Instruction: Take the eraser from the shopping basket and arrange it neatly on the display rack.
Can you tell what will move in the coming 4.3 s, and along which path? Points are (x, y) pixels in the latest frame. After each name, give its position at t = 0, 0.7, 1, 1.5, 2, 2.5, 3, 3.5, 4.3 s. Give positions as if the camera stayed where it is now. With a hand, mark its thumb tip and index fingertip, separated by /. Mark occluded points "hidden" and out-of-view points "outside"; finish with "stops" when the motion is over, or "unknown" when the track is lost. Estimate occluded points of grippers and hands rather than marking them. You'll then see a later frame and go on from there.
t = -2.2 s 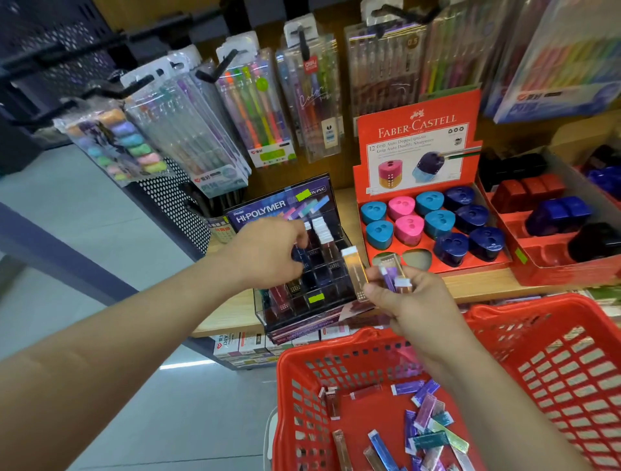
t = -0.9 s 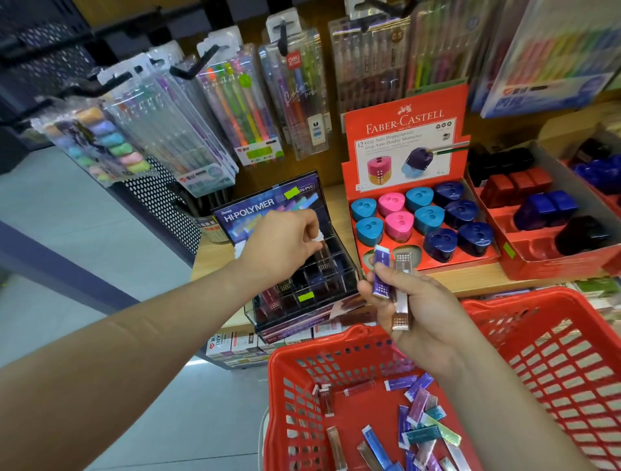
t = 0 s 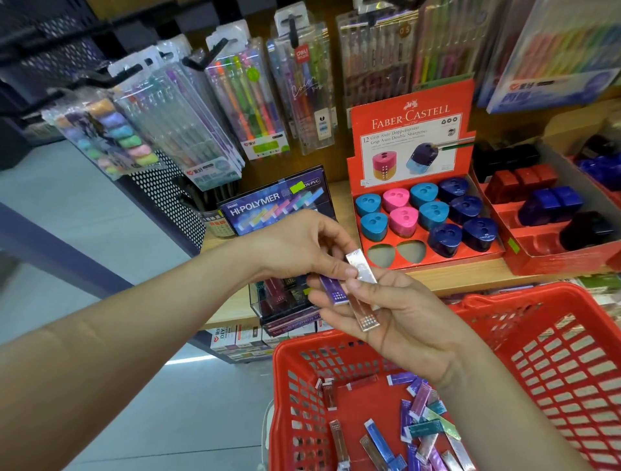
brown slim case: (361, 299) (316, 220) (320, 235) (324, 239) hidden hidden hidden (330, 257) hidden
brown slim case: (360, 268) (385, 281) (392, 275) (386, 278) (375, 270) (367, 221) (368, 258) (321, 235) (328, 255)
purple slim case: (334, 289) (368, 281) (375, 275) (363, 276) (338, 283) (378, 261) (390, 268) (404, 260) (366, 268)
left hand: (355, 277)/(359, 261) (303, 205)/(301, 202) (319, 219)/(314, 217) (324, 226)/(318, 225) (375, 243)/(375, 244) (355, 236)/(353, 235) (372, 240)/(377, 232) (322, 220)/(319, 219) (334, 244)/(323, 234)
right hand: (340, 289)/(321, 278) (356, 281)/(347, 267) (362, 276)/(356, 263) (351, 279)/(349, 266) (339, 292)/(340, 274) (381, 271)/(367, 235) (361, 259)/(363, 257) (399, 263)/(404, 233) (372, 277)/(373, 271)

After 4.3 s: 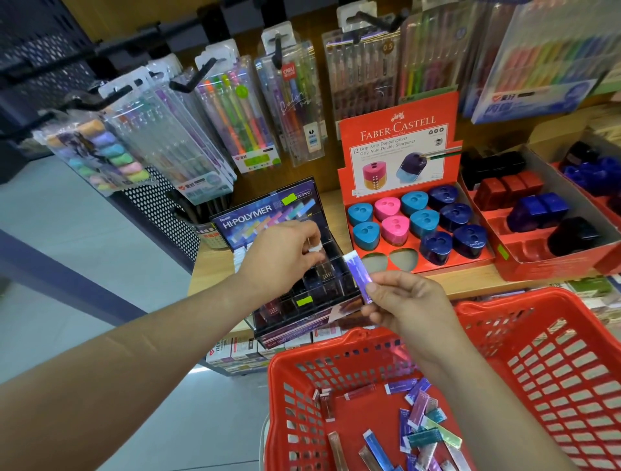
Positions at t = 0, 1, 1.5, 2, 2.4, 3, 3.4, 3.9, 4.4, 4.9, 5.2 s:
purple slim case: (359, 277) (269, 238) (256, 235) (315, 220) (317, 223) (320, 227) stops
yellow-green slim case: (442, 433) (442, 433) (442, 433) (442, 433) (442, 433) (442, 433) (436, 428) (428, 423) (421, 418) (439, 388) (420, 353)
teal slim case: (422, 438) (422, 438) (422, 438) (422, 438) (422, 438) (422, 438) (422, 438) (411, 430) (401, 423) (414, 403) (396, 377)
brown slim case: hidden hidden hidden hidden hidden hidden hidden hidden hidden (449, 464) outside
purple slim case: hidden hidden hidden hidden hidden hidden hidden hidden hidden (463, 453) (478, 451)
teal slim case: hidden hidden hidden hidden hidden hidden hidden (450, 393) (460, 416) (463, 409) (467, 401)
left hand: (326, 254)/(315, 245) (258, 226)/(256, 222) (240, 226)/(244, 219) (310, 204)/(308, 202) (321, 214)/(321, 216) (368, 282)/(384, 287) (415, 464)/(407, 426) (438, 451)/(437, 423) (421, 435)/(417, 417) (437, 408)/(434, 388) (424, 369)/(418, 355)
right hand: (364, 287)/(365, 281) (349, 296)/(344, 263) (349, 301)/(337, 262) (356, 300)/(339, 262) (359, 291)/(340, 262) (430, 321)/(416, 316) (478, 430)/(467, 390) (459, 408)/(450, 375) (455, 428)/(463, 438) (436, 426)/(412, 421) (447, 437)/(424, 399)

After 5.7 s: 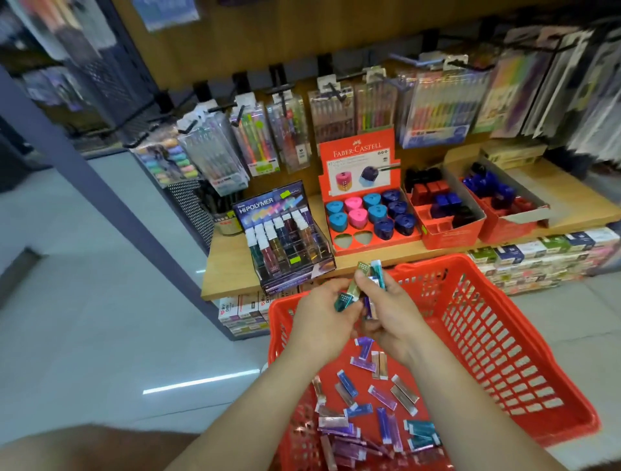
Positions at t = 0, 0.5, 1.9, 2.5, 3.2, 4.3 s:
yellow-green slim case: (358, 281) (323, 272) (277, 244) (275, 242) stops
teal slim case: (343, 301) (305, 262) hidden (285, 225) (271, 192) (252, 247)
teal slim case: hidden (337, 293) (323, 259) (320, 264) (314, 258) (301, 261)
teal slim case: (377, 275) (346, 257) (341, 242) (338, 240) (336, 240) (321, 240)
left hand: (359, 301)/(359, 281) (326, 256)/(326, 269) (274, 233)/(275, 220) (297, 212)/(307, 220) (262, 201)/(268, 196) (253, 235)/(250, 234)
right hand: (353, 272)/(353, 278) (325, 254)/(320, 256) (320, 250)/(316, 235) (312, 252)/(309, 240) (307, 251)/(309, 235) (296, 261)/(294, 245)

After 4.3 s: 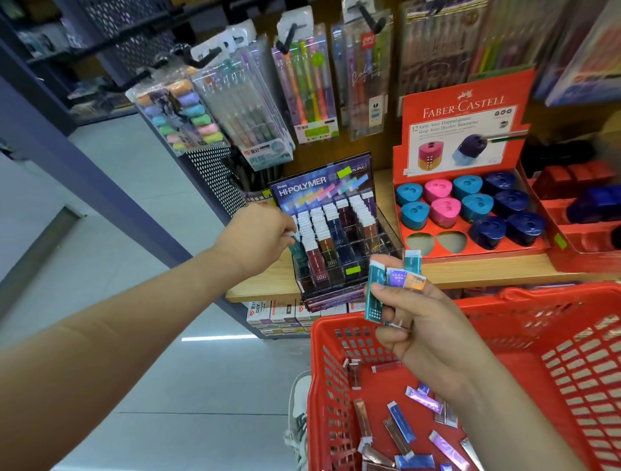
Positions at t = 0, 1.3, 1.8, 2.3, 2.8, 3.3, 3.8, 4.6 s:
teal slim case: (296, 248) hidden (302, 262) hidden hidden hidden hidden hidden
teal slim case: (375, 291) (350, 312) (287, 244) (293, 246) (299, 260) hidden hidden hidden
brown slim case: (414, 283) (404, 286) (416, 280) (396, 282) (375, 276) (393, 274) (371, 234) hidden
purple slim case: (396, 279) (390, 281) (404, 276) (393, 310) (399, 294) (416, 297) (440, 286) (431, 268)
teal slim case: hidden hidden hidden hidden (412, 287) (433, 288) (452, 289) (444, 288)
teal slim case: (412, 262) (405, 256) (430, 266) (414, 281) (419, 277) (430, 277) (466, 283) (469, 278)
left hand: (297, 231)/(294, 228) (364, 272)/(363, 278) (282, 229)/(278, 233) (288, 228)/(284, 228) (300, 241)/(289, 237) (381, 286)/(376, 278) (370, 217)/(371, 213) (431, 237)/(419, 259)
right hand: (369, 294)/(364, 261) (348, 292)/(374, 277) (393, 279)/(378, 254) (382, 281)/(367, 266) (371, 283)/(374, 278) (385, 280)/(381, 278) (426, 277)/(413, 265) (426, 267)/(411, 260)

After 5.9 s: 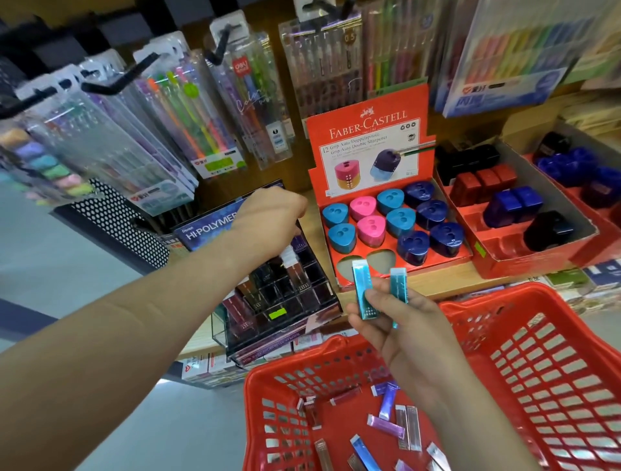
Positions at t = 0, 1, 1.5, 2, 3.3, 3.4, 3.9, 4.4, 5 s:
teal slim case: (364, 289) (238, 233) (205, 299) (216, 314) hidden hidden hidden hidden hidden
teal slim case: (399, 294) (373, 311) (331, 341) (297, 339) (215, 316) (216, 317) hidden hidden hidden
left hand: (297, 222)/(294, 210) (226, 219)/(229, 218) (196, 284)/(193, 285) (216, 298)/(201, 295) (215, 297)/(215, 290) (217, 300)/(214, 291) (316, 353)/(306, 354) outside outside/(364, 441)
right hand: (362, 292)/(365, 288) (362, 294)/(346, 297) (318, 338)/(310, 319) (307, 341)/(292, 329) (316, 343)/(307, 324) (323, 347)/(313, 325) (428, 398)/(420, 399) outside outside/(411, 443)

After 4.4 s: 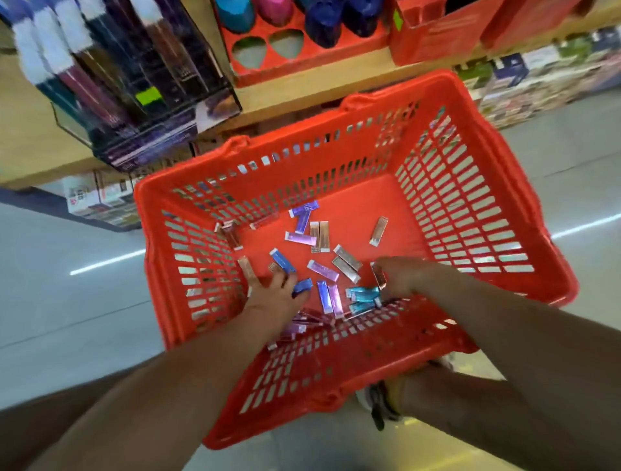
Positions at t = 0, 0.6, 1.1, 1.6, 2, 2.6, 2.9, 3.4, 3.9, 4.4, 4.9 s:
pink slim case: hidden hidden (278, 236) (271, 212) (232, 179) (24, 55) (12, 39) (77, 90) (82, 94) (36, 78) hidden
pink slim case: hidden hidden (287, 220) (282, 190) (250, 148) (154, 87) (157, 66) (153, 82) (128, 79) (66, 30) (67, 79)
bunch of purple and brown slim cases: hidden hidden (322, 260) (316, 234) (303, 190) (211, 92) (201, 65) (202, 95) (191, 97) (186, 99) (194, 101)
left hand: (284, 314)/(308, 282) (284, 273)/(282, 253) (300, 235)/(299, 238) (290, 205)/(299, 207) (269, 174)/(269, 195) (6, 17)/(45, 41) outside (64, 62)/(60, 49) (84, 76)/(55, 36) outside (46, 47)/(38, 42)
right hand: (379, 298)/(374, 277) (336, 277)/(321, 249) (309, 247)/(299, 246) (294, 242)/(288, 205) (271, 197)/(279, 185) (133, 75)/(136, 78) (148, 65)/(144, 54) (151, 91)/(166, 87) (141, 110)/(146, 90) (132, 92)/(137, 80) (155, 69)/(148, 67)

